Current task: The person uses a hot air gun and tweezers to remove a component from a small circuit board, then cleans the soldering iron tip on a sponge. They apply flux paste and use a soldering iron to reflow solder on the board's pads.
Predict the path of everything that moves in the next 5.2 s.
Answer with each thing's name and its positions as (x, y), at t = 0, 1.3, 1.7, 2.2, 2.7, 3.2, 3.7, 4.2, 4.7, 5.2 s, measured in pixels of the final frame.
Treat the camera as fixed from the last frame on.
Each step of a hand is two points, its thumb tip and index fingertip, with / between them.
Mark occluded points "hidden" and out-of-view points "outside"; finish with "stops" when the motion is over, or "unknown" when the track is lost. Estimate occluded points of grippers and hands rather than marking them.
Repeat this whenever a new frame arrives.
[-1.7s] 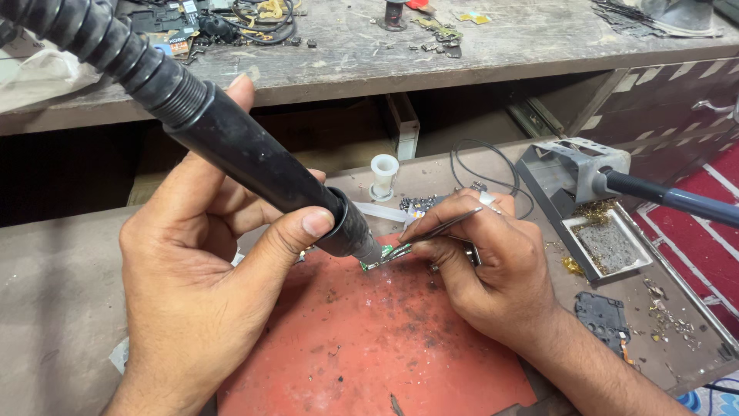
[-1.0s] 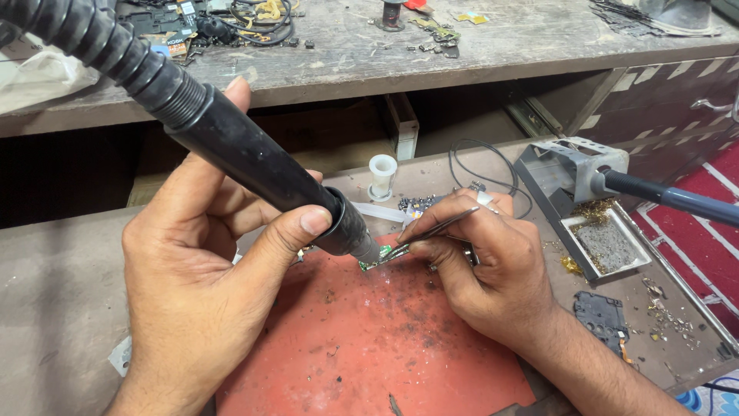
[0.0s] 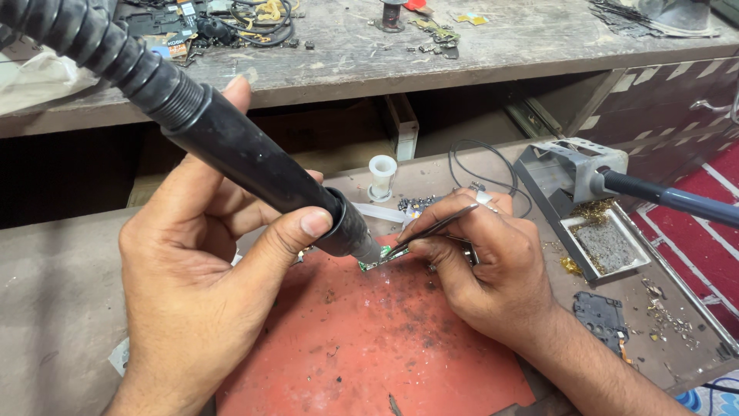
black hot air gun: (262, 166) (280, 175) (274, 173) (274, 173) (268, 172) (278, 175) (280, 173) (272, 170) (283, 174) (274, 169)
left hand: (320, 216)/(241, 91) (330, 225)/(259, 98) (329, 220)/(256, 92) (330, 226)/(259, 102) (328, 222)/(253, 93) (337, 220)/(261, 87) (334, 224)/(261, 98) (332, 212)/(256, 81) (339, 222)/(266, 94) (330, 216)/(256, 88)

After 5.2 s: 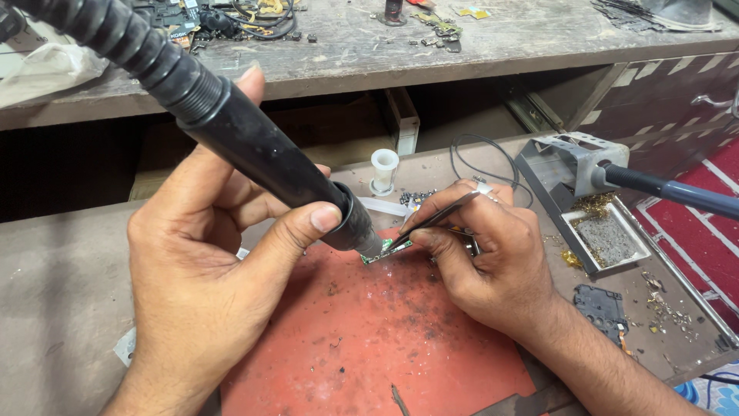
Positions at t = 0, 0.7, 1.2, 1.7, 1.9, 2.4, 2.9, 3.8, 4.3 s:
black hot air gun: (273, 159) (270, 161) (256, 158) (252, 156) (251, 158) (247, 150) (238, 146) (57, 73) outside
black tweezers: (432, 220) (431, 220) (458, 200) (448, 208) (446, 210) (437, 215) (448, 202) (537, 163) (90, 411)
small green circuit board: (386, 250) (386, 250) (386, 250) (385, 249) (383, 249) (369, 257) (355, 242) stops
left hand: (330, 207)/(253, 77) (329, 209)/(252, 80) (319, 207)/(237, 80) (311, 209)/(230, 85) (319, 197)/(233, 62) (314, 200)/(226, 67) (306, 199)/(217, 66) (186, 124)/(52, 7) (27, 336)/outside
right hand: (423, 228)/(424, 222) (422, 229)/(422, 223) (443, 209)/(449, 196) (442, 220)/(439, 209) (440, 224)/(438, 213) (425, 233)/(424, 216) (433, 215)/(443, 197) (527, 187)/(500, 167) (92, 295)/outside

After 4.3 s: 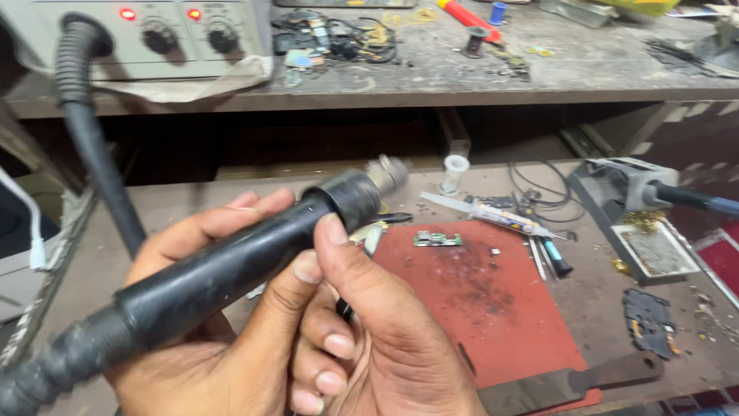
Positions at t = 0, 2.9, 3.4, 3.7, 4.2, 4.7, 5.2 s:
black tweezers: (344, 310) hidden hidden hidden (435, 36) (510, 119) (547, 161)
blue-handled soldering iron: (702, 202) (702, 202) (702, 202) (702, 202) (702, 202) (702, 202) (684, 198)
left hand: (313, 257)/(250, 223) outside outside outside (290, 119)/(270, 12) (492, 158)/(519, 122) (582, 169)/(580, 138)

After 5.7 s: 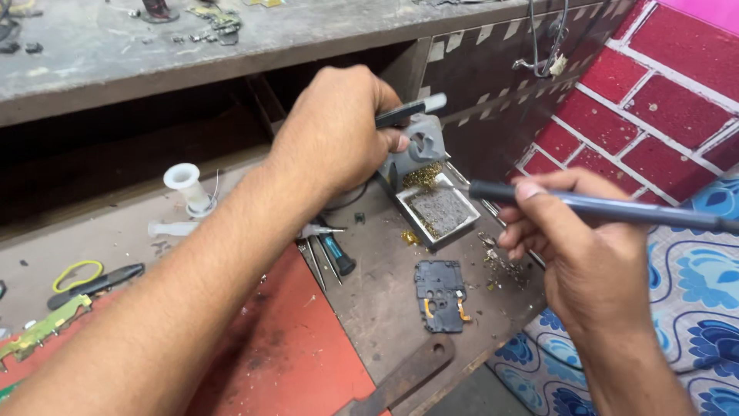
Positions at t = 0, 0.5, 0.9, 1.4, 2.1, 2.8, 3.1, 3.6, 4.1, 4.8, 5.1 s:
black tweezers: (390, 117) (404, 132) (439, 147) (462, 148) (495, 160) (517, 168) (521, 170) (517, 171) (513, 171) (520, 172) (477, 148)
blue-handled soldering iron: (589, 208) (586, 210) (575, 221) (599, 232) (633, 264) (681, 279) (651, 271) (640, 270) (639, 281) (657, 277) outside
left hand: (406, 144)/(401, 122) (420, 162)/(413, 139) (454, 173)/(449, 152) (478, 173)/(474, 152) (508, 185)/(500, 163) (530, 195)/(521, 174) (535, 195)/(527, 176) (531, 194)/(523, 174) (528, 197)/(520, 178) (532, 196)/(522, 176) (484, 165)/(484, 145)
right hand: (531, 185)/(522, 188) (549, 190)/(534, 187) (509, 209)/(511, 197) (527, 219)/(526, 204) (559, 231)/(560, 217) (608, 241)/(603, 232) (584, 240)/(586, 225) (576, 244)/(573, 230) (580, 242)/(580, 231) (597, 243)/(588, 238) (704, 274)/(672, 257)

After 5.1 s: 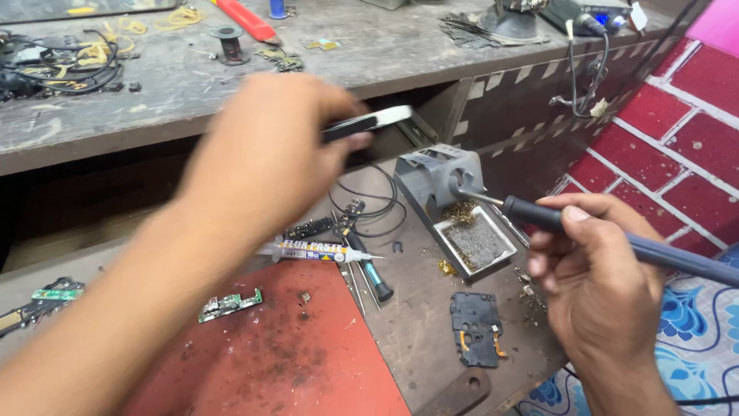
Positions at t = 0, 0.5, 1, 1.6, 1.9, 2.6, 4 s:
black tweezers: (346, 128) (288, 192) (319, 199) (415, 147) (390, 154) (389, 164) (386, 161)
blue-handled soldering iron: (618, 242) (563, 234) (610, 230) (559, 243) (533, 239) (531, 237) (525, 234)
white solder wire spool: (209, 209) (209, 209) (327, 193) (417, 138) (405, 157) (395, 174) (394, 174)
left hand: (356, 146)/(354, 123) (322, 202)/(287, 149) (324, 205)/(329, 176) (420, 160)/(429, 127) (389, 176)/(413, 150) (372, 189)/(399, 162) (376, 190)/(395, 162)
right hand: (577, 216)/(550, 205) (559, 215)/(516, 214) (561, 211)/(538, 199) (495, 221)/(499, 201) (471, 214)/(475, 199) (468, 211)/(470, 194) (461, 211)/(465, 193)

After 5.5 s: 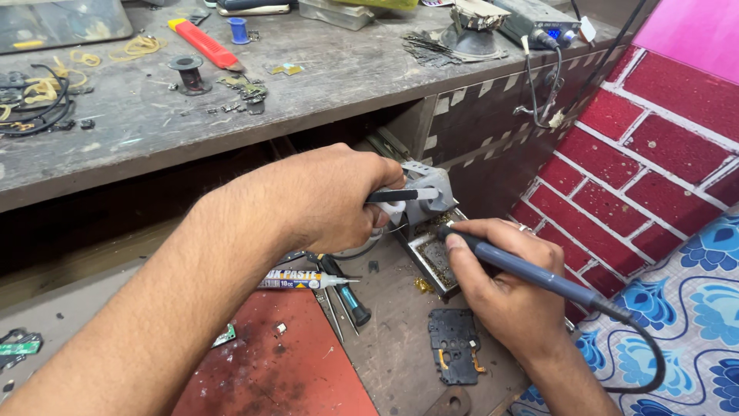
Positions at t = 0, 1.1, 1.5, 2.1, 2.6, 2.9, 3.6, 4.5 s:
black tweezers: (383, 196) (382, 194) (383, 193) (383, 194) (384, 195) (384, 192) (176, 284) (137, 321)
blue-handled soldering iron: (514, 265) (518, 259) (527, 263) (524, 267) (519, 258) (571, 256) (472, 273) (401, 278)
white solder wire spool: (393, 209) (391, 208) (392, 207) (391, 209) (392, 209) (391, 207) (221, 267) (200, 295)
left hand: (379, 223)/(398, 187) (371, 223)/(392, 194) (370, 221)/(391, 194) (368, 221)/(392, 190) (371, 223)/(390, 197) (375, 220)/(389, 195) (214, 294)/(224, 248) (189, 320)/(190, 309)
right hand: (454, 238)/(453, 222) (461, 235)/(460, 219) (461, 238)/(459, 225) (461, 236)/(460, 224) (463, 237)/(462, 220) (508, 231)/(497, 229) (426, 262)/(403, 253) (357, 274)/(351, 285)

